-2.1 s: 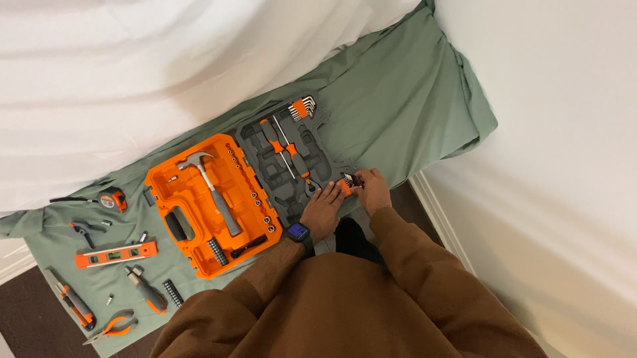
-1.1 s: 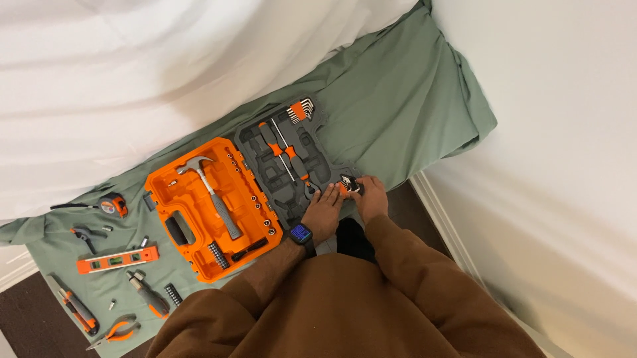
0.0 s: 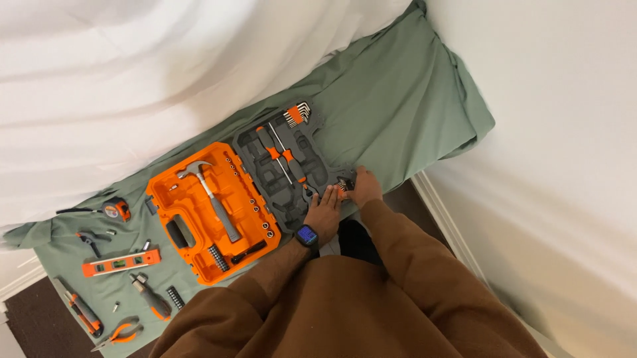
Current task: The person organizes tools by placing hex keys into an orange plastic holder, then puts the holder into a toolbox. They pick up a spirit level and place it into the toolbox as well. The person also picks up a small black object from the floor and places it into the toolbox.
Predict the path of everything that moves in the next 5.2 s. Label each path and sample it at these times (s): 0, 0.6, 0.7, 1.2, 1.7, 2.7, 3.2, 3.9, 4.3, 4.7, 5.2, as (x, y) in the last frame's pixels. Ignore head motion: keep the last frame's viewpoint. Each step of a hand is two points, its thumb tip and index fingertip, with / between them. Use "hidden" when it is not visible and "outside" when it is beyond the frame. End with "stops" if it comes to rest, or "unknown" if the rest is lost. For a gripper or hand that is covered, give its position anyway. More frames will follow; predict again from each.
left hand: (335, 219)/(340, 197) (334, 206)/(336, 187) (334, 204)/(336, 189) stops
right hand: (342, 194)/(358, 178) (345, 189)/(361, 176) (346, 188)/(361, 176) (350, 186)/(362, 177) (354, 183)/(364, 177) (329, 183)/(334, 175) (318, 184)/(318, 175) (280, 147)/(276, 144) (267, 135)/(265, 132) (240, 293)/(235, 289) (243, 331)/(241, 323)

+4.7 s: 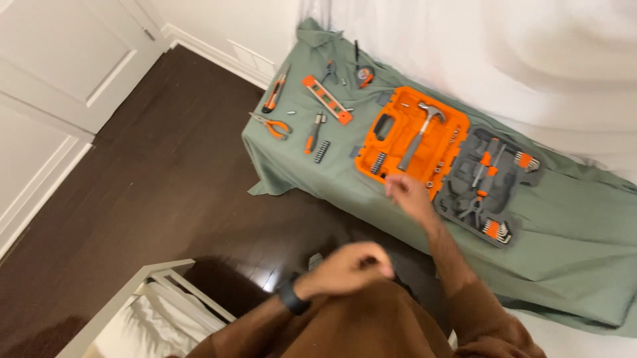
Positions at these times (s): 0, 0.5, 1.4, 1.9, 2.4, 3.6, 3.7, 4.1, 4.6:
black screwdriver bit strip: (321, 151) (321, 151) (321, 151) (319, 172) (278, 209) stops
left hand: (391, 274)/(389, 275) (291, 225)/(291, 229) (286, 160)/(287, 165) (285, 141)/(284, 145) (315, 152)/(318, 151) (282, 240)/(283, 235) (273, 243)/(274, 238) (219, 249)/(221, 244) (194, 235)/(195, 230)
right hand: (390, 186)/(385, 182) (350, 208)/(349, 204) (314, 163)/(324, 139) (310, 168)/(322, 147) (329, 162)/(335, 158) (369, 229)/(368, 225) (360, 228)/(359, 224) (311, 232)/(309, 228) (268, 218)/(266, 215)

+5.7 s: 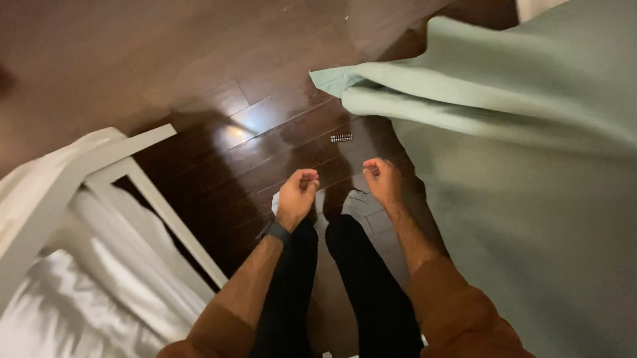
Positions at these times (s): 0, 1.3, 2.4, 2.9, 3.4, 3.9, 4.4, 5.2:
black screwdriver bit strip: (341, 138) (331, 151) outside outside hidden outside outside outside
left hand: (315, 183)/(315, 175) (328, 156)/(321, 151) outside unknown
right hand: (365, 172)/(365, 166) (340, 153)/(342, 148) outside outside unknown

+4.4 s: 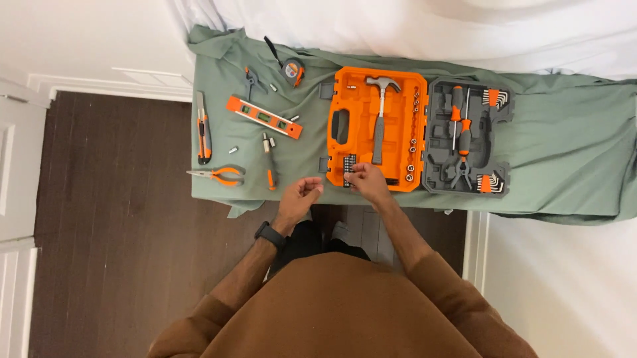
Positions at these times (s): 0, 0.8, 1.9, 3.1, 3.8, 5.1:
orange spirit level: (264, 117) (264, 117) (264, 117) (264, 117) (264, 117) (273, 103)
left hand: (323, 189)/(320, 181) (334, 176)/(338, 163) (329, 181)/(340, 162) (330, 178)/(340, 164) (294, 167)/(298, 149) (264, 100)/(264, 93)
right hand: (345, 175)/(352, 170) (341, 177)/(349, 163) (338, 201)/(337, 184) (334, 198)/(336, 183) (334, 198)/(338, 182) (335, 170)/(337, 148)

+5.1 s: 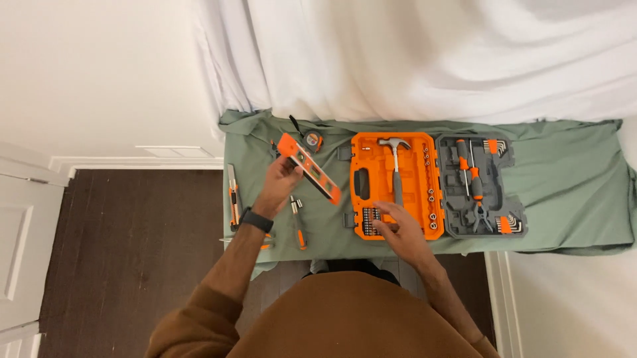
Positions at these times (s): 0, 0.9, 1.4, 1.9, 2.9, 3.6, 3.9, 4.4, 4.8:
orange spirit level: (310, 168) (405, 170) (422, 159) (445, 159) (444, 181) (421, 200) (431, 189) (438, 188) (426, 194)
left hand: (304, 166)/(302, 160) (364, 157)/(370, 137) (375, 152)/(382, 131) (402, 148)/(402, 116) (419, 169)/(401, 140) (406, 172)/(397, 162) (403, 162)/(398, 160) (406, 202)/(400, 191) (422, 203)/(410, 198)
right hand: (375, 224)/(374, 204) (443, 202)/(449, 180) (471, 189)/(482, 174) (472, 208)/(491, 177) (459, 222)/(472, 197) (426, 239)/(437, 214) (455, 218)/(460, 207) (453, 188)/(455, 183) (424, 200)/(420, 194)

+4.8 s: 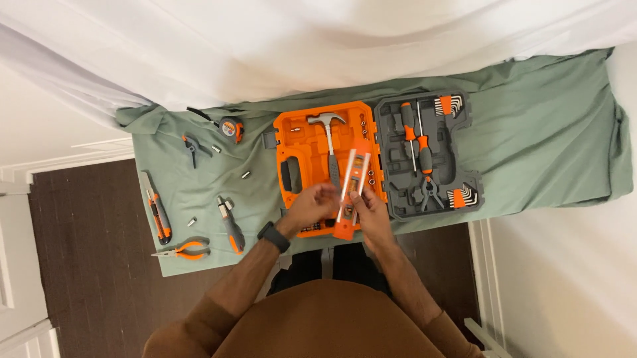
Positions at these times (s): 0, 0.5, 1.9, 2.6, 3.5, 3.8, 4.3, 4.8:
orange spirit level: (353, 188) (349, 181) (351, 171) (353, 172) (354, 185) (355, 195) (353, 186) (352, 177)
left hand: (345, 203)/(338, 193) (348, 165)/(345, 165) (351, 168)/(339, 149) (351, 173)/(343, 153) (353, 179)/(344, 159) (356, 195)/(348, 174) (351, 212)/(347, 195) (337, 221)/(337, 215)
right hand: (353, 193)/(354, 182) (339, 218)/(363, 189) (351, 209)/(363, 187) (350, 207)/(362, 189) (350, 218)/(363, 196) (352, 234)/(367, 210) (352, 222)/(365, 202) (350, 212)/(362, 191)

